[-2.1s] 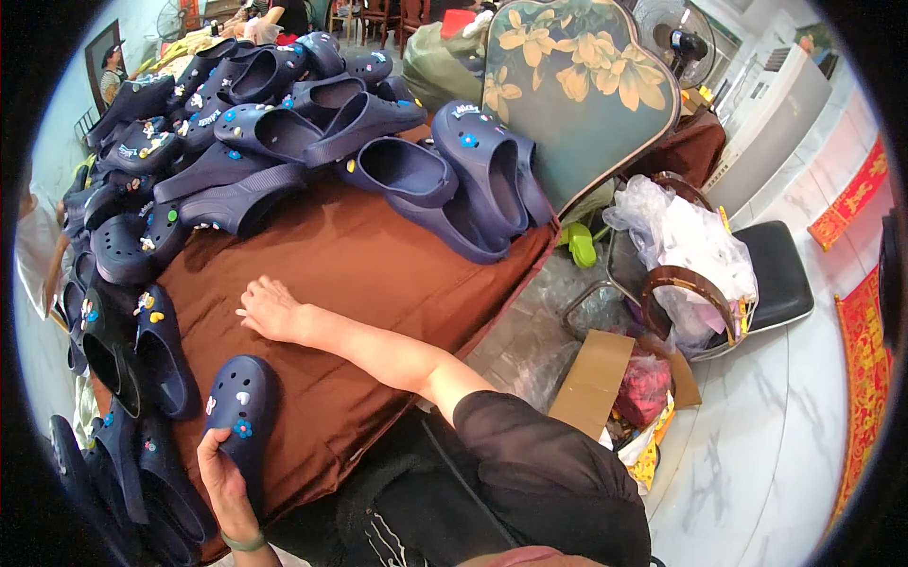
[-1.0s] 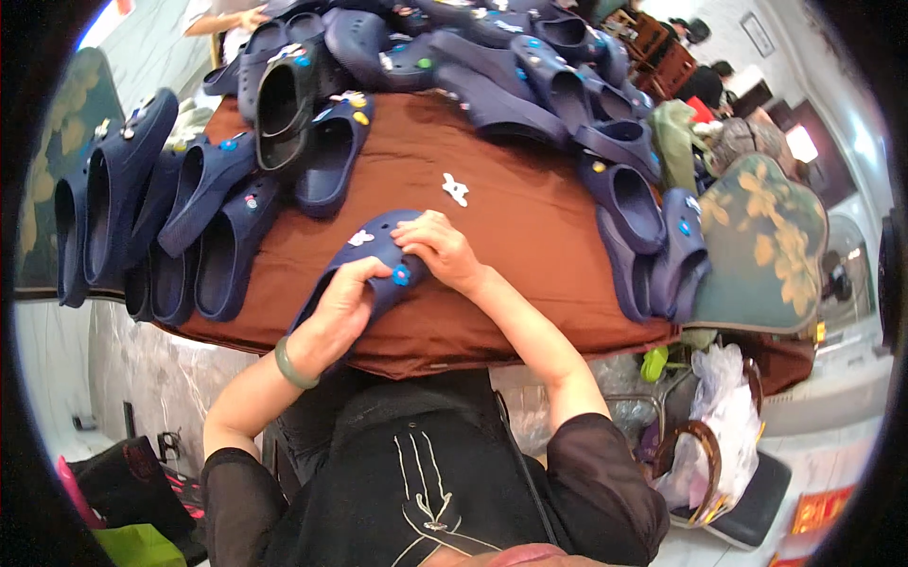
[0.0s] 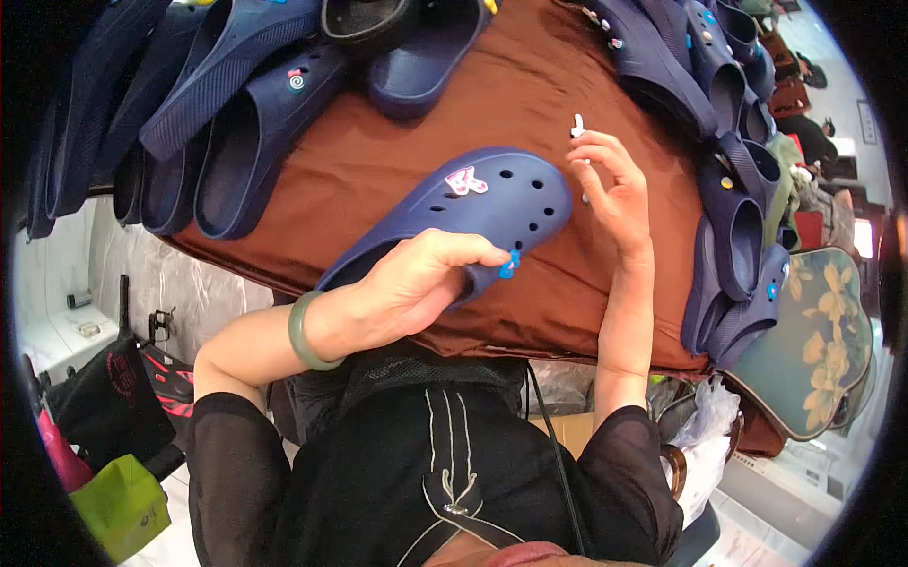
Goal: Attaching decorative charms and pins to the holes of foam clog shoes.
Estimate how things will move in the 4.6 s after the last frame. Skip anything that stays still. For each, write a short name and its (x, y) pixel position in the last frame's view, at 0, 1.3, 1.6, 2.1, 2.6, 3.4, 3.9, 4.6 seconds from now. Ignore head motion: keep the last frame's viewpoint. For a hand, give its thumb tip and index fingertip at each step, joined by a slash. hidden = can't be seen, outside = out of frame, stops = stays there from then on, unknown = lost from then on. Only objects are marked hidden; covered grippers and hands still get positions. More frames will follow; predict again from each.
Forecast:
navy foam clog: (454, 227) (460, 242) (460, 247) (461, 245) (467, 248) (443, 239) (445, 230) (446, 224)
blue flower charm: (509, 264) (484, 263) (486, 263) (486, 263) (486, 273) (499, 247) (499, 248) (499, 257)
pink and white charm: (464, 181) hidden hidden hidden (594, 202) stops
left hand: (496, 249)/(507, 241) (470, 238)/(481, 204) (458, 216)/(472, 195) (463, 228)/(478, 202) (460, 196)/(486, 200) (449, 186)/(475, 190) (449, 186)/(471, 187) (498, 233)/(509, 204)
right hand: (565, 168)/(567, 157) (432, 176)/(439, 173) (433, 196)/(427, 191) (441, 142)/(436, 152) (601, 171)/(597, 164) (488, 245)/(491, 219) (489, 249)/(497, 234) (488, 256)/(507, 249)

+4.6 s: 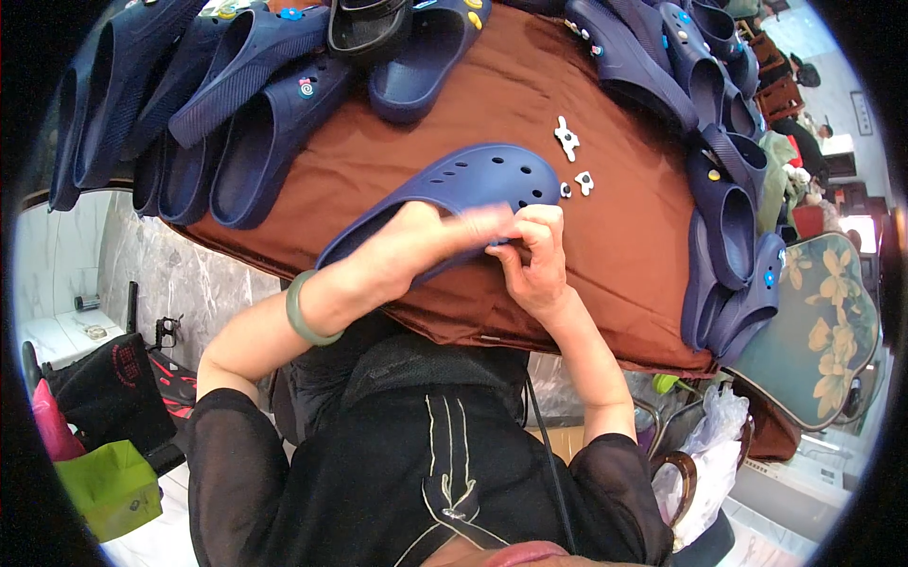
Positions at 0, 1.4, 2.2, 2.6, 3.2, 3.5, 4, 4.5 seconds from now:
white long-eared character charm: (566, 137) (566, 137) (570, 134) (545, 160) (526, 169) (519, 163) (534, 167) (541, 172)
blue flower charm: (499, 241) hidden hidden (588, 191) hidden hidden hidden hidden
left hand: (494, 207)/(506, 186) (500, 246)/(505, 235) (510, 235)/(524, 193) (511, 241)/(523, 205) (497, 244)/(518, 196) (494, 243)/(516, 204) (497, 250)/(520, 207) (496, 246)/(518, 198)
right hand: (489, 242)/(505, 231) (496, 241)/(508, 235) (575, 147)/(586, 134) (561, 171)/(552, 152) (551, 189)/(540, 170) (525, 186)/(539, 180) (541, 180)/(546, 157) (552, 199)/(526, 165)

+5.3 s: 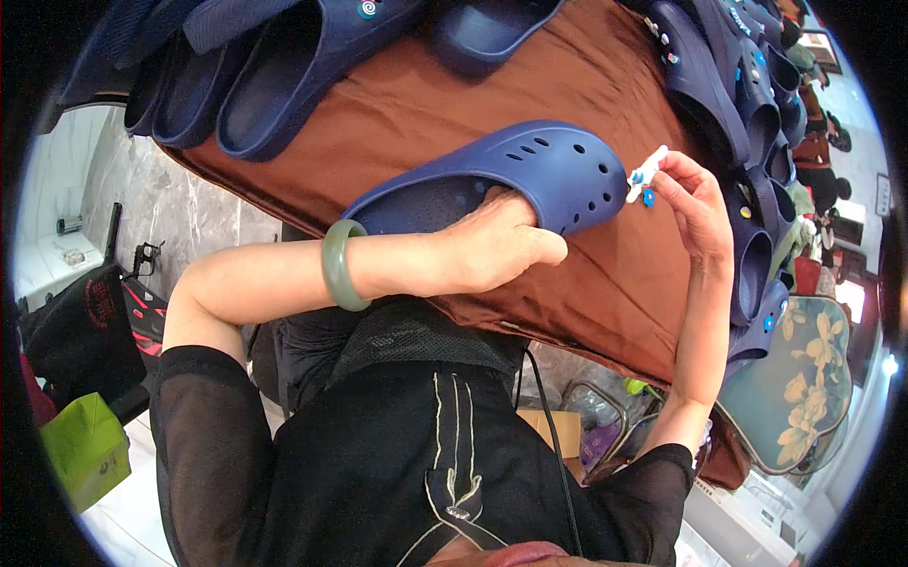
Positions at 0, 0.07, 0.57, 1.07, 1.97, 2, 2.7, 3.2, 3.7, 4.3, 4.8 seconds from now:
navy foam clog: (494, 187) (491, 188) (488, 195) (488, 208) (500, 201) (500, 200) (515, 172) (506, 168) (507, 175) (524, 180) (527, 179)
white long-eared character charm: (645, 173) (630, 178) (608, 180) (621, 212) (617, 205) (618, 204) (625, 156) (619, 156) (621, 161) (634, 172) (635, 170)
blue flower charm: (648, 198) (648, 198) hidden hidden hidden hidden (639, 193) (628, 210) (587, 223) (721, 182) (585, 241)
left hand: (545, 248)/(581, 194) (547, 254)/(580, 196) (552, 261)/(581, 199) (542, 288)/(568, 240) (545, 280)/(569, 223) (544, 279)/(569, 223) (549, 221)/(564, 179) (544, 230)/(564, 180) (544, 237)/(570, 181) (554, 194)/(564, 179) (552, 186)/(560, 178)
right hand: (650, 176)/(643, 163) (639, 179)/(634, 166) (614, 184)/(607, 169) (611, 219)/(612, 159) (609, 217)/(611, 196) (610, 215)/(610, 194) (649, 190)/(650, 181) (631, 210)/(633, 202) (587, 226)/(590, 211) (716, 186)/(720, 168) (587, 242)/(595, 229)

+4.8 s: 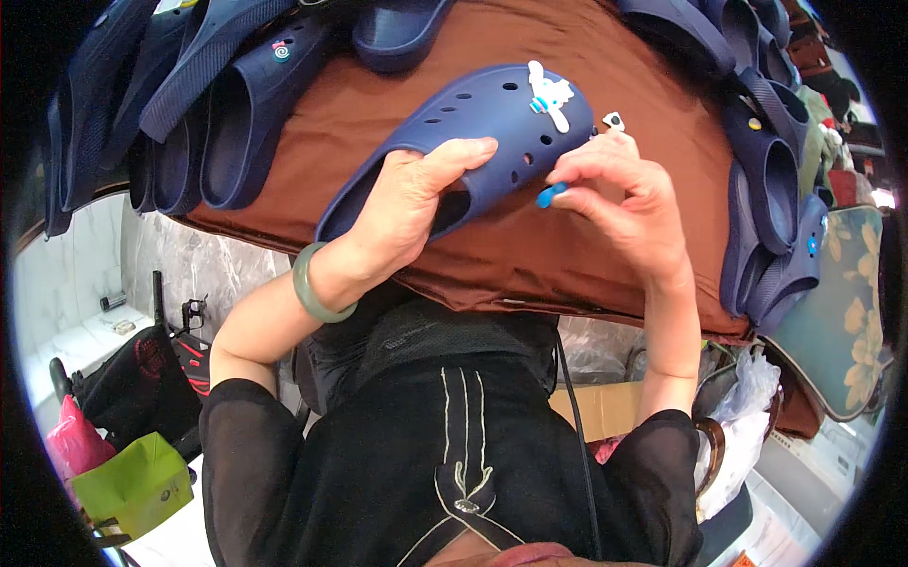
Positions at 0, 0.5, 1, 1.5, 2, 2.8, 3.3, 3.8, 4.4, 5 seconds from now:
navy foam clog: (461, 149) (445, 158) (447, 155) (455, 147) (451, 150) (447, 160) (456, 154) (458, 175) (440, 189) (443, 203)
white long-eared character charm: (549, 96) (550, 101) (550, 99) (541, 92) (547, 95) (550, 103) (550, 98) (576, 126) hidden hidden
blue flower charm: (550, 194) (522, 191) (519, 179) (509, 171) (517, 175) (525, 184) (518, 180) (530, 215) (539, 236) (539, 241)
small pale heart charm: hidden hidden hidden (586, 128) (590, 131) (556, 145) (548, 143) (568, 177) (578, 204) (576, 215)
pink and white charm: (613, 122) (613, 122) (613, 122) (613, 122) (613, 122) (613, 122) (613, 122) (623, 119) (495, 136) (485, 156)
left hand: (484, 147)/(501, 136) (485, 143)/(511, 148) (477, 147)/(497, 156) (458, 132)/(477, 154) (468, 139)/(487, 162) (496, 148)/(507, 176) (473, 150)/(490, 161) (507, 180)/(528, 153) (526, 210)/(538, 203) (522, 208)/(521, 217)
right hand: (557, 195)/(559, 179) (530, 190)/(543, 173) (549, 162)/(562, 155) (596, 134)/(598, 123) (586, 142)/(596, 130) (562, 181)/(551, 150) (625, 128)/(628, 114) (617, 130)/(620, 115) (541, 153)/(510, 128) (546, 166)/(504, 154)

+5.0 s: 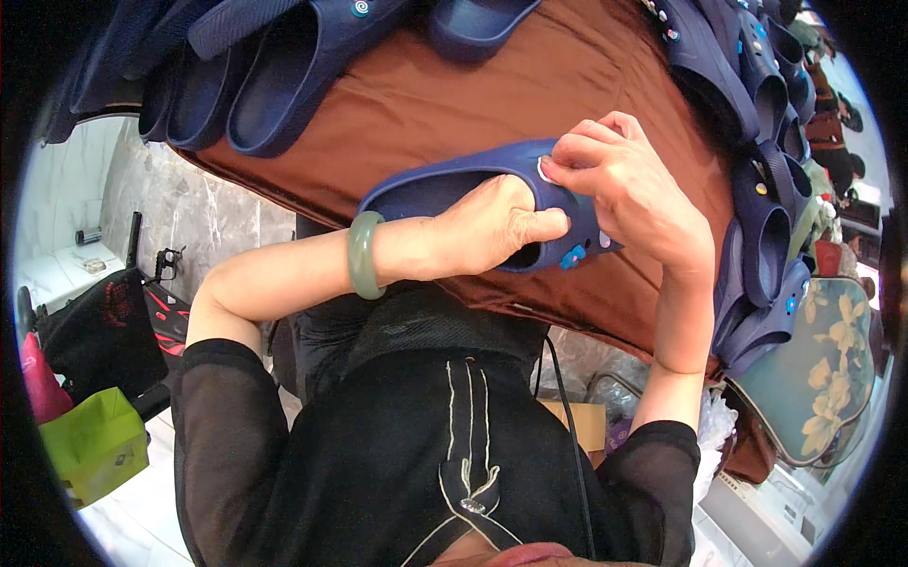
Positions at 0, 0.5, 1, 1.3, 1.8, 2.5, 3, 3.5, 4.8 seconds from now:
navy foam clog: (490, 201) (497, 208) (477, 199) (488, 197) (513, 189) outside outside outside outside
white long-eared character charm: hidden hidden hidden (617, 213) (624, 183) hidden hidden hidden hidden
blue flower charm: (573, 257) (574, 255) (576, 256) (570, 248) (574, 215) hidden hidden hidden hidden
small pale heart charm: (604, 240) (606, 234) (604, 235) (603, 236) (607, 208) hidden hidden hidden hidden
pink and white charm: (548, 169) (551, 165) (553, 164) (553, 160) (559, 138) hidden hidden hidden hidden
left hand: (567, 224)/(558, 232) (561, 210)/(573, 188) (561, 230)/(570, 218) (549, 215)/(545, 208) (473, 155)/(466, 133) outside outside outside (530, 103)/outside
right hand: (590, 191)/(556, 170) (593, 182)/(558, 158) (595, 207)/(564, 169) (604, 172)/(585, 139) (620, 124)/(603, 124) (597, 135)/(589, 128) (598, 136)/(590, 130) (601, 142)/(592, 135) (744, 140)/(776, 128)

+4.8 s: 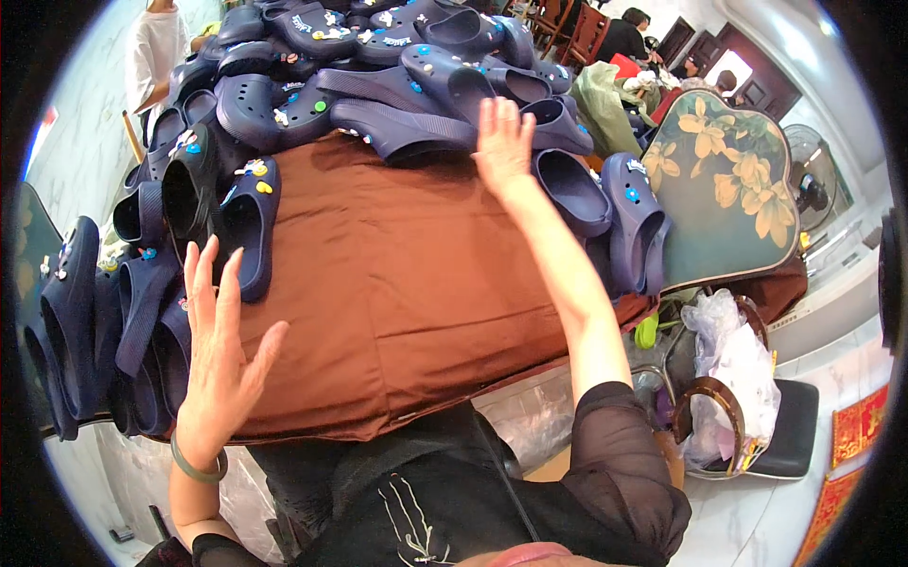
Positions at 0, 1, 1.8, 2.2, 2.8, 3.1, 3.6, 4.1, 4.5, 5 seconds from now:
navy foam clog: hidden (346, 326) (314, 357) (316, 355) (314, 359) (318, 364) (323, 352) (303, 339) stops
blue flower charm: hidden (402, 260) (383, 328) (383, 328) (386, 327) (378, 333) (381, 335) (365, 290) (373, 287) (375, 284)
small white figure charm: hidden (366, 233) (359, 290) (349, 280) hidden hidden hidden hidden hidden hidden
small white bunny charm: hidden (353, 258) (326, 310) (327, 311) (328, 310) (320, 312) (366, 250) hidden hidden hidden
left hand: (259, 322)/(230, 249) (313, 354)/(317, 322) (340, 345)/(347, 326) (336, 341)/(344, 324) (334, 343)/(340, 320) (334, 351)/(333, 325) (327, 347)/(347, 335) (304, 300)/(334, 288) stops
right hand: (478, 144)/(484, 107) (357, 414)/(346, 393) (360, 298)/(351, 281) (346, 289)/(350, 279) (355, 311)/(341, 287) (326, 318)/(329, 306) (365, 236)/(357, 262) (401, 281)/(388, 274) (365, 300)/(353, 277) (360, 295)/(366, 278)

